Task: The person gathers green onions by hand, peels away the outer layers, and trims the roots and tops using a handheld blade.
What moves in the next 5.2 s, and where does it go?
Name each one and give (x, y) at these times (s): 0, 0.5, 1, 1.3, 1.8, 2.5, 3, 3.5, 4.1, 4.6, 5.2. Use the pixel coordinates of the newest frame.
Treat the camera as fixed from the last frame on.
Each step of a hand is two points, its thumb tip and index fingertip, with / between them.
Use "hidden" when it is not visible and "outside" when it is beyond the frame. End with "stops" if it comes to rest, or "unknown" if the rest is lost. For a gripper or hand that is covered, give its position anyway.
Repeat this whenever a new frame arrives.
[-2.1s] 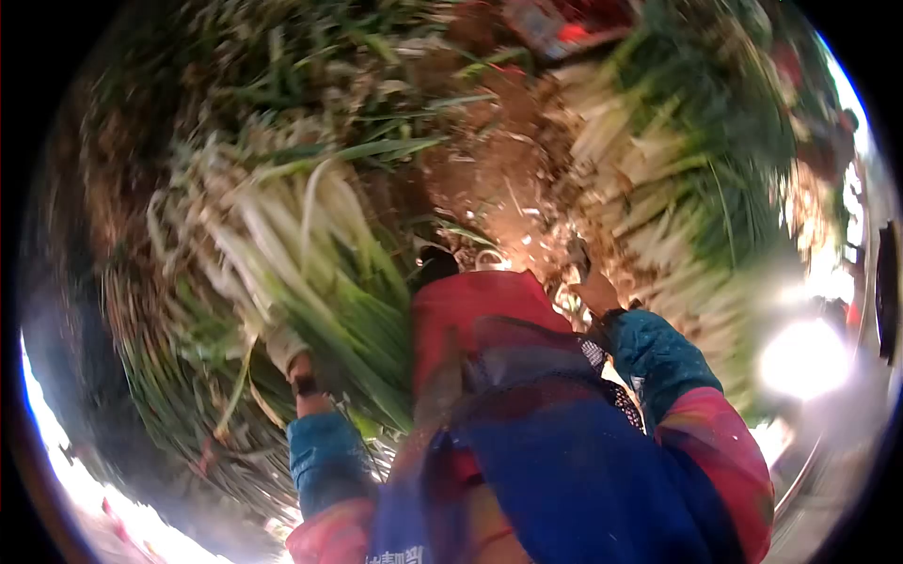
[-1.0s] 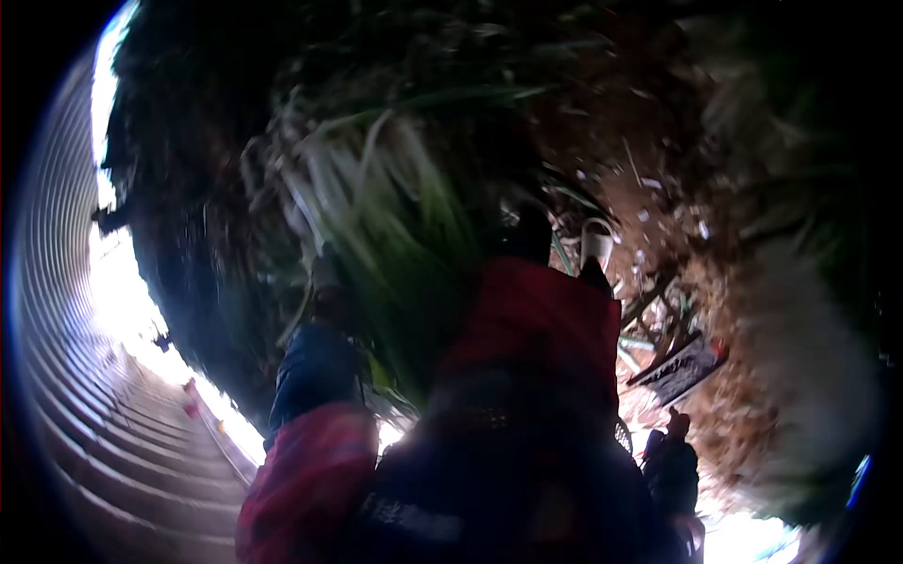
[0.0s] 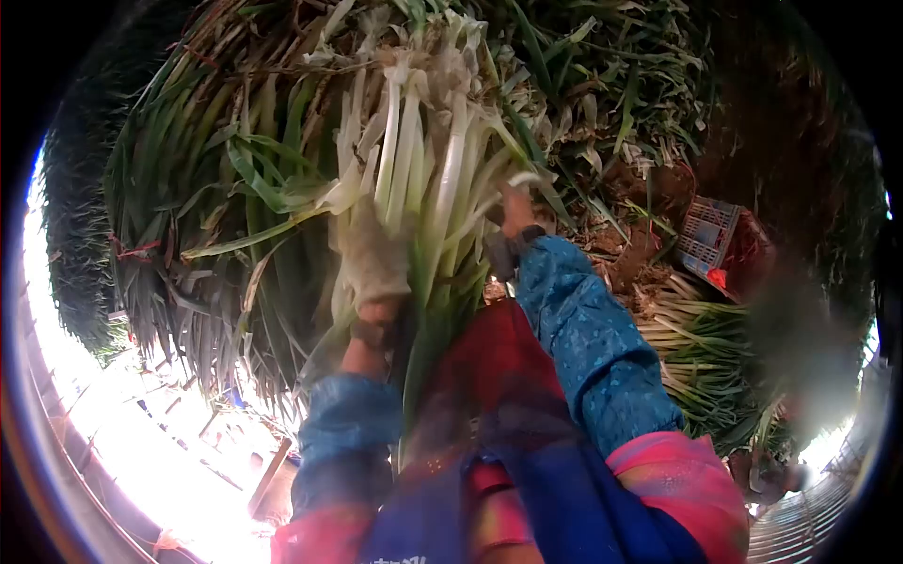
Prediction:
bunch of green onions: (416, 211) (430, 188) (419, 189) (413, 196) (390, 222) (381, 191) (379, 204) (372, 210) (380, 205) (391, 214) (392, 206)
left hand: (414, 221)/(366, 201) (445, 235)/(386, 198) (440, 239)/(385, 198) (438, 232)/(382, 200) (426, 229)/(380, 207) (408, 229)/(376, 204) (422, 221)/(358, 202) (417, 222)/(353, 210) (413, 227)/(352, 209) (421, 226)/(355, 210) (421, 227)/(358, 209)
right hand: (488, 187)/(488, 186) (517, 161)/(535, 127) (484, 134)/(486, 100) (579, 11)/(581, 3) (360, 163)/(304, 155) (395, 42)/(393, 41) outside (269, 127)/(265, 127) outside (310, 161)/(276, 168) outside

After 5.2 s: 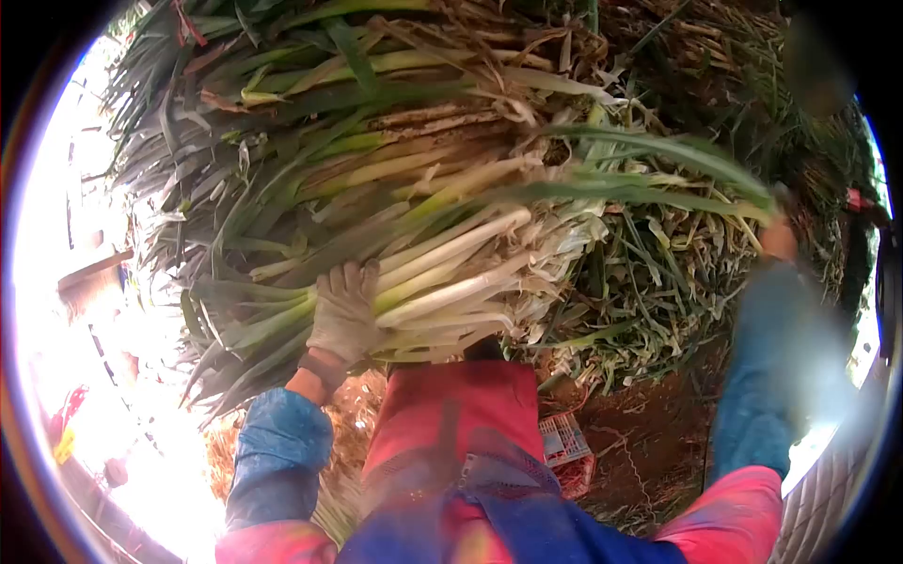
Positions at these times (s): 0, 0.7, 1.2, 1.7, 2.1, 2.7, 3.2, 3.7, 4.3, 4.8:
bunch of green onions: (392, 293) (387, 300) (387, 300) (386, 308) (391, 315) (399, 309) (401, 315) (400, 316) (400, 313) (419, 305)
left hand: (394, 331)/(368, 264) (390, 333)/(371, 274) (396, 333)/(367, 265) (403, 345)/(372, 283) (406, 349)/(377, 291) (410, 342)/(378, 284) (408, 348)/(382, 294) (409, 346)/(383, 291) (408, 348)/(385, 295) (415, 345)/(391, 281)
right hand: (759, 225)/(768, 209) (451, 225)/(453, 210) (740, 189)/(752, 174) (376, 263)/(362, 212) (397, 270)/(399, 265) (780, 223)/(795, 219) (474, 250)/(487, 238) (776, 224)/(786, 207) (446, 236)/(452, 239) (602, 199)/(620, 188)

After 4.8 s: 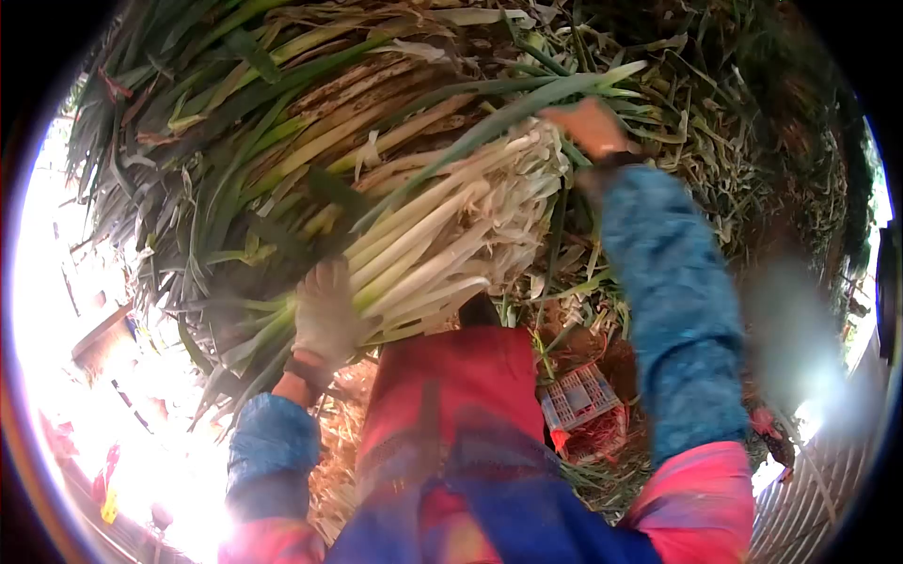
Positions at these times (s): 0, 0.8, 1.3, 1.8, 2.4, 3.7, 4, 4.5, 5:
bunch of green onions: (374, 275) (387, 276) (381, 278) (372, 279) (381, 283) (395, 278) stops
left hand: (379, 318)/(340, 256) (383, 313)/(351, 251) (379, 312)/(349, 248) (374, 312)/(345, 251) (375, 311)/(350, 253) (383, 305)/(366, 252) stops
right hand: (555, 121)/(575, 106) (501, 186)/(505, 183) (635, 156)/(642, 145) (649, 152)/(651, 152) (572, 186)/(580, 177) (576, 221)/(575, 229) (555, 259)/(571, 240) (552, 243)/(552, 236) (558, 228)/(560, 233)

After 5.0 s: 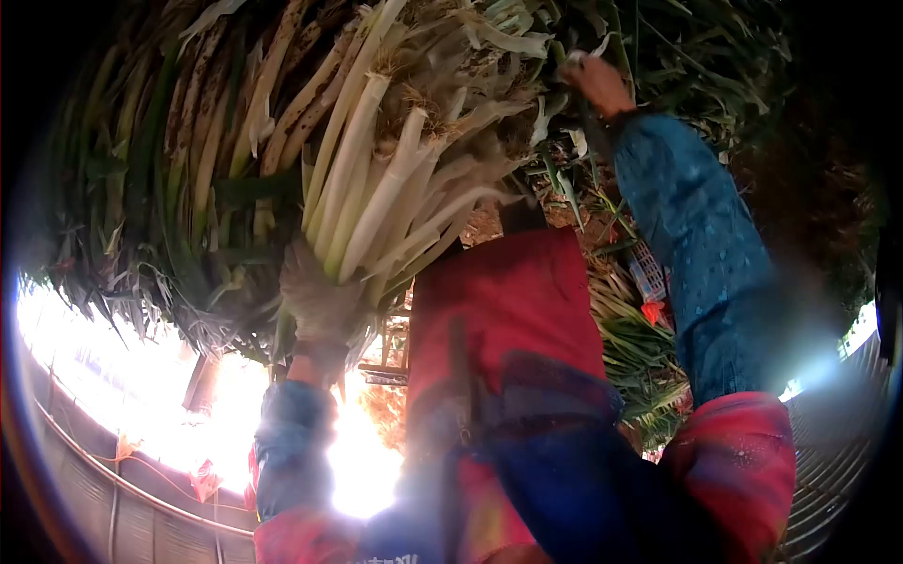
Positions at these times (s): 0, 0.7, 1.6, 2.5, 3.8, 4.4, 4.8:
bunch of green onions: (353, 240) (350, 231) (355, 254) (377, 272) (363, 301) (362, 293) (367, 294)
left hand: (356, 269)/(302, 233) (354, 269)/(291, 230) (379, 291)/(314, 257) (398, 302)/(345, 273) (390, 322)/(343, 298) (382, 303)/(350, 285) (370, 291)/(347, 274)
right hand: (556, 74)/(564, 79) (531, 90)/(539, 87) (481, 47)/(490, 54) outside (357, 242)/(363, 239) unknown

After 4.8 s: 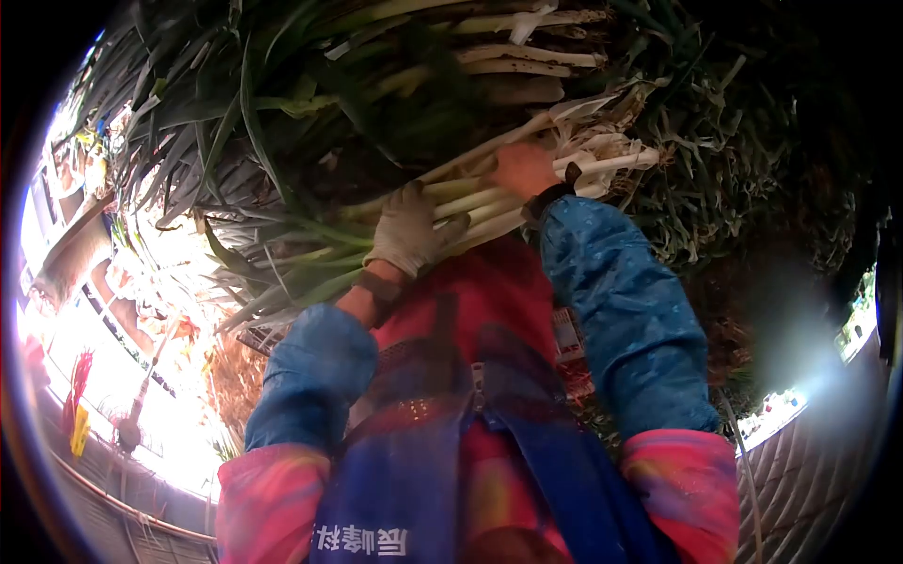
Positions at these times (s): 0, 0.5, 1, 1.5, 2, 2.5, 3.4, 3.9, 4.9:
bunch of green onions: (444, 219) (450, 223) (458, 218) (463, 219) (466, 220) (455, 230) (459, 232) (451, 236) (462, 229)
left hand: (459, 216)/(429, 190) (465, 219)/(428, 197) (468, 216)/(432, 192) (475, 206)/(443, 183) (479, 224)/(449, 200) (478, 229)/(450, 203) (474, 228)/(447, 207) stops
right hand: (488, 177)/(499, 164) (644, 99)/(643, 99) (567, 133)/(573, 116) (729, 151)/(742, 135) (659, 141)/(665, 137) (478, 182)/(474, 145) (698, 122)/(717, 93) (485, 185)/(479, 177) (718, 156)/(720, 151)

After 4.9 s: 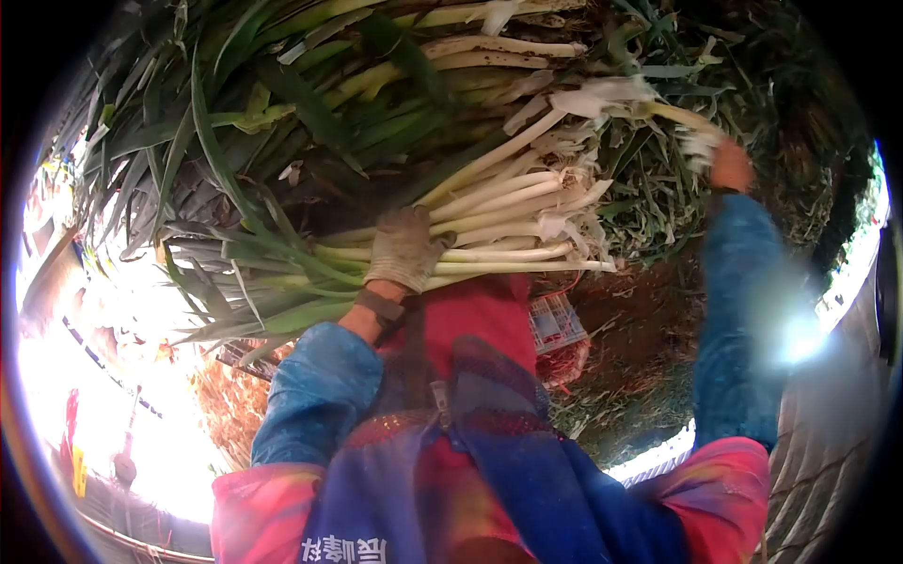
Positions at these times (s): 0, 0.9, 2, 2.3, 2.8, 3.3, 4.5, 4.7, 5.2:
bunch of green onions: (437, 237) (438, 235) (439, 239) (443, 241) (449, 236) (449, 235) (449, 239) (461, 236) (464, 247)
left hand: (450, 238)/(424, 220) (456, 237)/(423, 219) (456, 244)/(425, 221) (458, 242)/(426, 217) (459, 241)/(427, 216) (461, 241)/(429, 216) (467, 240)/(436, 212) (482, 234)/(456, 197) (486, 234)/(463, 217)
right hand: (701, 146)/(703, 140) (731, 153)/(736, 138) (548, 155)/(548, 150) (779, 183)/(795, 179) (569, 159)/(570, 156) (589, 169)/(592, 161) (538, 201)/(542, 199) (543, 216)/(545, 217) (644, 213)/(640, 209)

